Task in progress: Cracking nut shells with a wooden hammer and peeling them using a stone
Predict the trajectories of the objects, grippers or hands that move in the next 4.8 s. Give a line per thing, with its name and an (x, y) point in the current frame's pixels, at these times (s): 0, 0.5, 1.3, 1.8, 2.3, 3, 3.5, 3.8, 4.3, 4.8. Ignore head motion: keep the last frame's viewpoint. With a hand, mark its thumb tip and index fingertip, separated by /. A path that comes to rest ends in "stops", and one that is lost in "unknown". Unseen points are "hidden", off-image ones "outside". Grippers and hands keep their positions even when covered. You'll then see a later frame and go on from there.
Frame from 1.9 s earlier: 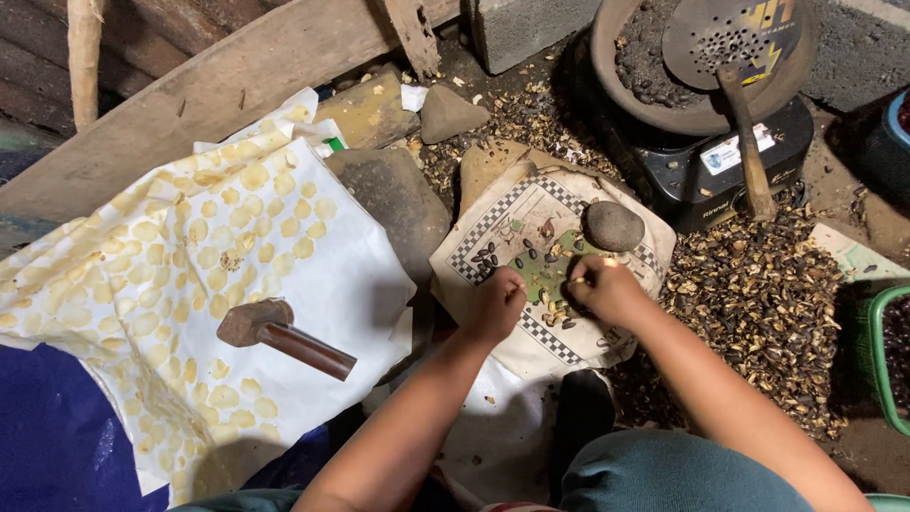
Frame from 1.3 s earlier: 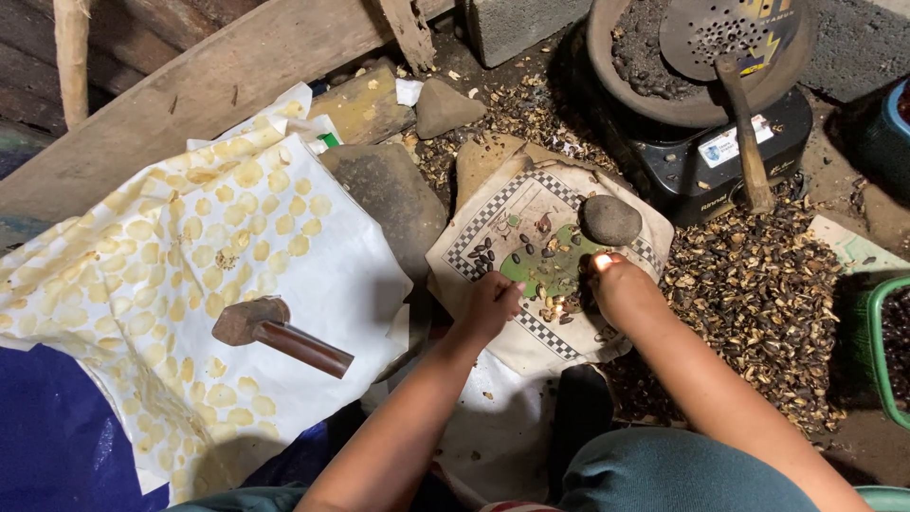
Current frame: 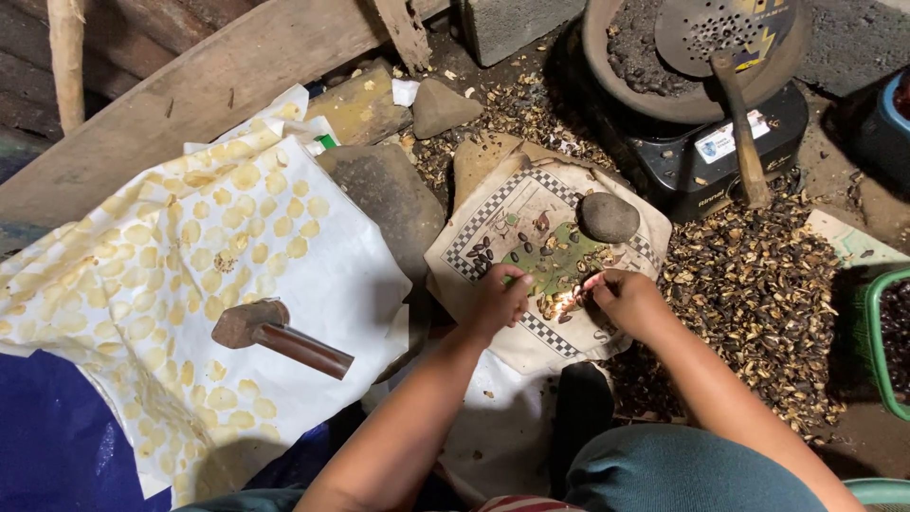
wooden-handled hammer: (277, 336) (277, 336) (277, 336) (277, 336) (267, 348) (338, 215) (342, 245) (299, 220) (327, 231) (284, 248)
handful of peeled yellow nut kernels: hidden (513, 307) (519, 300) (139, 298) (172, 334) (189, 323) (203, 314) (211, 309) stops
left hand: (530, 279)/(524, 278) (511, 278)/(524, 281) (523, 274)/(539, 269) (139, 253)/(177, 252) (173, 306)/(186, 291) (320, 242)/(331, 237) (284, 283)/(284, 278) (316, 262)/(299, 237) (264, 286)/(252, 280) (285, 283)/(276, 265)
right hand: (598, 297)/(591, 296) (551, 287)/(543, 281) (602, 292)/(585, 273) unknown

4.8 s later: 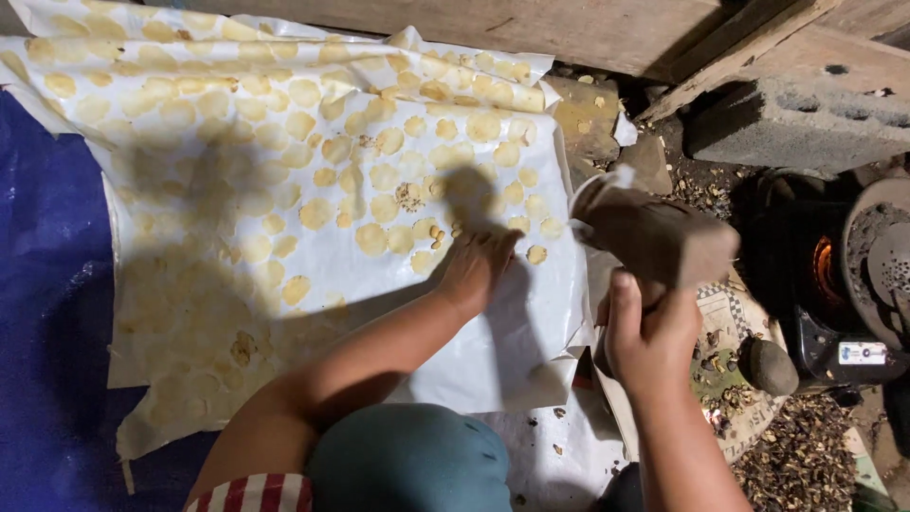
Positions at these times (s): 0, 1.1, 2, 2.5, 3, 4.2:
wooden-handled hammer: (657, 253) (640, 273) (523, 284) (529, 276) (500, 298) (488, 287)
left hand: (512, 254)/(521, 234) (498, 262)/(500, 233) (451, 258)/(444, 246) (459, 270)/(455, 268) (445, 257)/(443, 242) (424, 261)/(437, 245)
right hand: (612, 278)/(626, 287) (592, 284)/(577, 310) (509, 299)/(537, 303) (512, 298)/(539, 300) (486, 313)/(515, 314) (478, 314)/(503, 301)

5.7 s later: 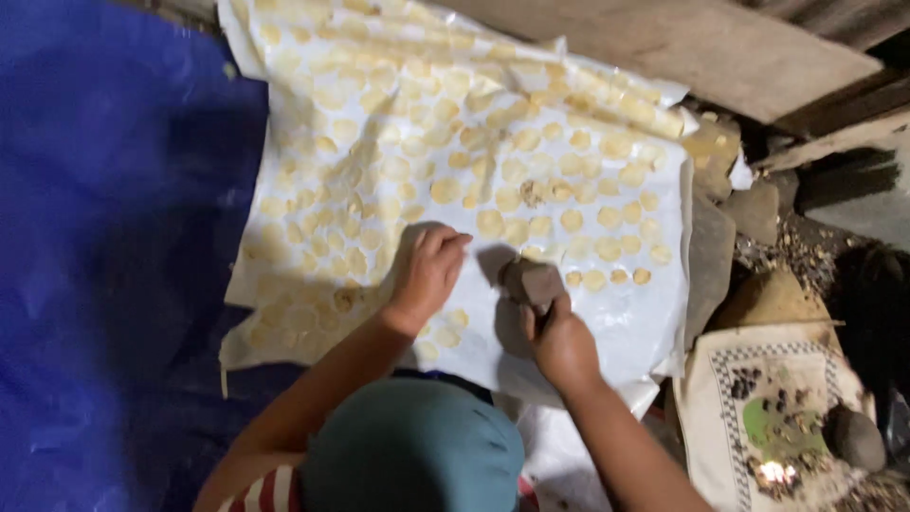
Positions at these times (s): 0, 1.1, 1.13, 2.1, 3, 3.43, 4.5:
wooden-handled hammer: (537, 290) (506, 269) (508, 271) (471, 263) (468, 239) (570, 348) (622, 237)
left hand: (466, 257)/(471, 238) (446, 243)/(451, 234) (445, 244)/(450, 235) (435, 241)/(438, 211) (409, 240)/(413, 200) (408, 220)/(413, 196) (479, 183)/(473, 107)
right hand: (524, 314)/(552, 301) (501, 290)/(530, 280) (501, 291)/(529, 282) (461, 281)/(460, 259) (465, 264)/(494, 258) (554, 371)/(578, 364) (755, 333)/(747, 312)

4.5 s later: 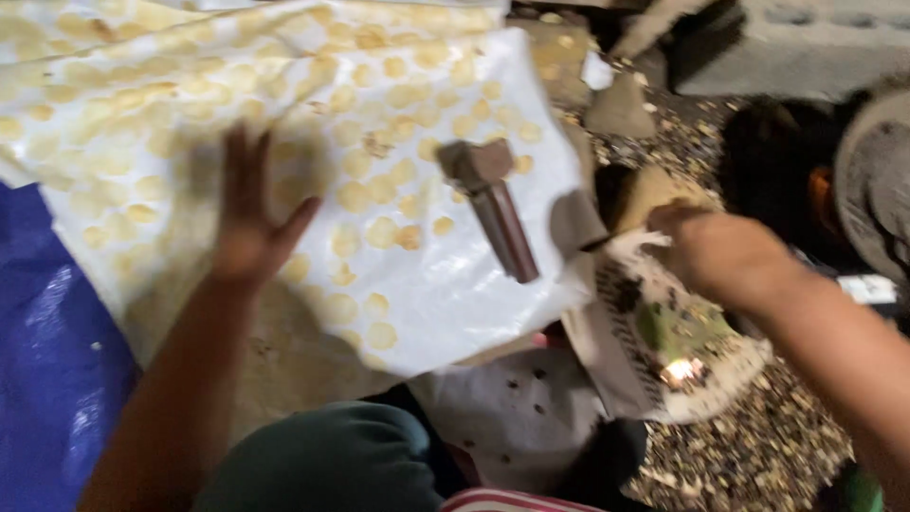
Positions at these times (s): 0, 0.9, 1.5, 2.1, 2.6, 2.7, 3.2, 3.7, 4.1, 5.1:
round grey stone: (787, 328) (787, 328) (787, 328) (787, 328) (787, 328) (787, 328) (787, 328) (789, 339) (752, 338) (736, 335)
left hand: (317, 204)/(271, 134) (616, 399)/(643, 350) (579, 366)/(592, 338) (574, 362)/(586, 335) (573, 363)/(584, 336) (571, 363)/(584, 335) (604, 376)/(601, 345) (671, 321)/(691, 313) (693, 333)/(699, 318) (688, 324)/(693, 311)
right hand: (645, 260)/(640, 238) outside outside outside outside outside outside (786, 347)/(794, 319) (748, 355)/(765, 328) (737, 355)/(746, 328)

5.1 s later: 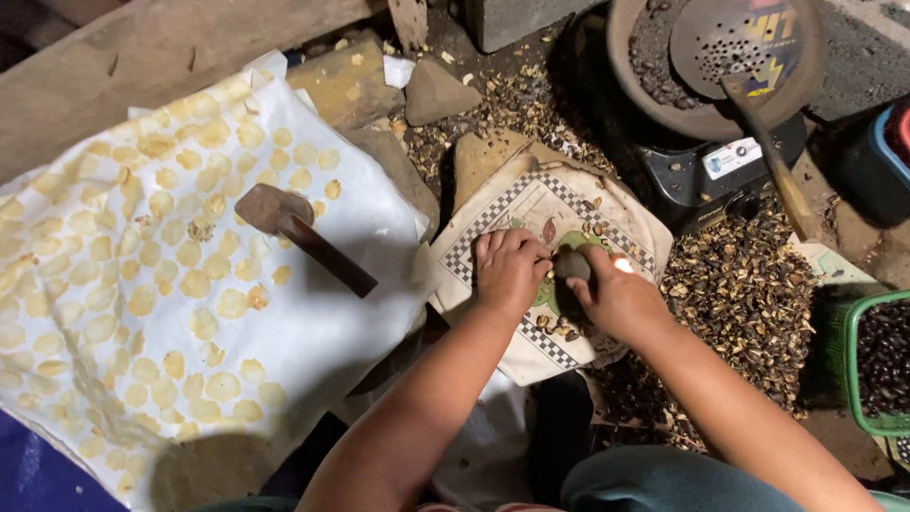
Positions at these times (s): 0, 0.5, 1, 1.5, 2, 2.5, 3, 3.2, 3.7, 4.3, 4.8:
round grey stone: (573, 266) (562, 250) (557, 252) (557, 252) (534, 261) (548, 268) (546, 252) (527, 271) (524, 263) (538, 260) (537, 248)
left hand: (546, 269)/(543, 255) (513, 262)/(518, 247) (528, 267)/(524, 254) (512, 267)/(516, 255) (514, 269)/(514, 249) (522, 275)/(518, 264) (508, 275)/(506, 261) (503, 275)/(503, 266) (502, 270)/(505, 257) (517, 278)/(510, 258) (499, 270)/(507, 255)
right hand: (577, 286)/(583, 253) (569, 264)/(576, 235) (561, 271)/(569, 237) (561, 275)/(568, 248) (547, 279)/(548, 243) (556, 289)/(558, 255) (551, 273)/(558, 242) (541, 286)/(539, 251) (534, 279)/(533, 241) (548, 287)/(555, 256) (544, 273)/(549, 241)

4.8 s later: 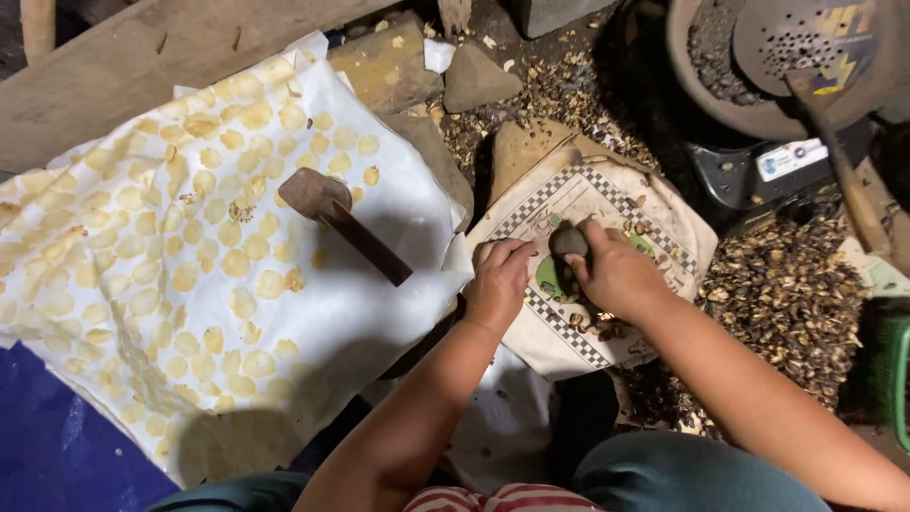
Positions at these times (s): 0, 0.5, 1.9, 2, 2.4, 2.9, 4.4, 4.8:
round grey stone: (570, 243) (549, 254) (547, 263) (558, 267) (577, 243) (570, 236) (612, 246) (612, 246)
left hand: (528, 264)/(537, 249) (530, 264)/(530, 244) (518, 268)/(523, 257) (519, 266)/(524, 257) (539, 262)/(540, 238) (533, 255)/(535, 246) (527, 258)/(527, 250) (524, 263)/(516, 259)
right hand: (575, 269)/(582, 236) (562, 273)/(568, 233) (570, 284)/(562, 249) (577, 290)/(569, 257) (582, 262)/(592, 229) (579, 261)/(585, 230) (546, 273)/(551, 273) (599, 310)/(595, 299)

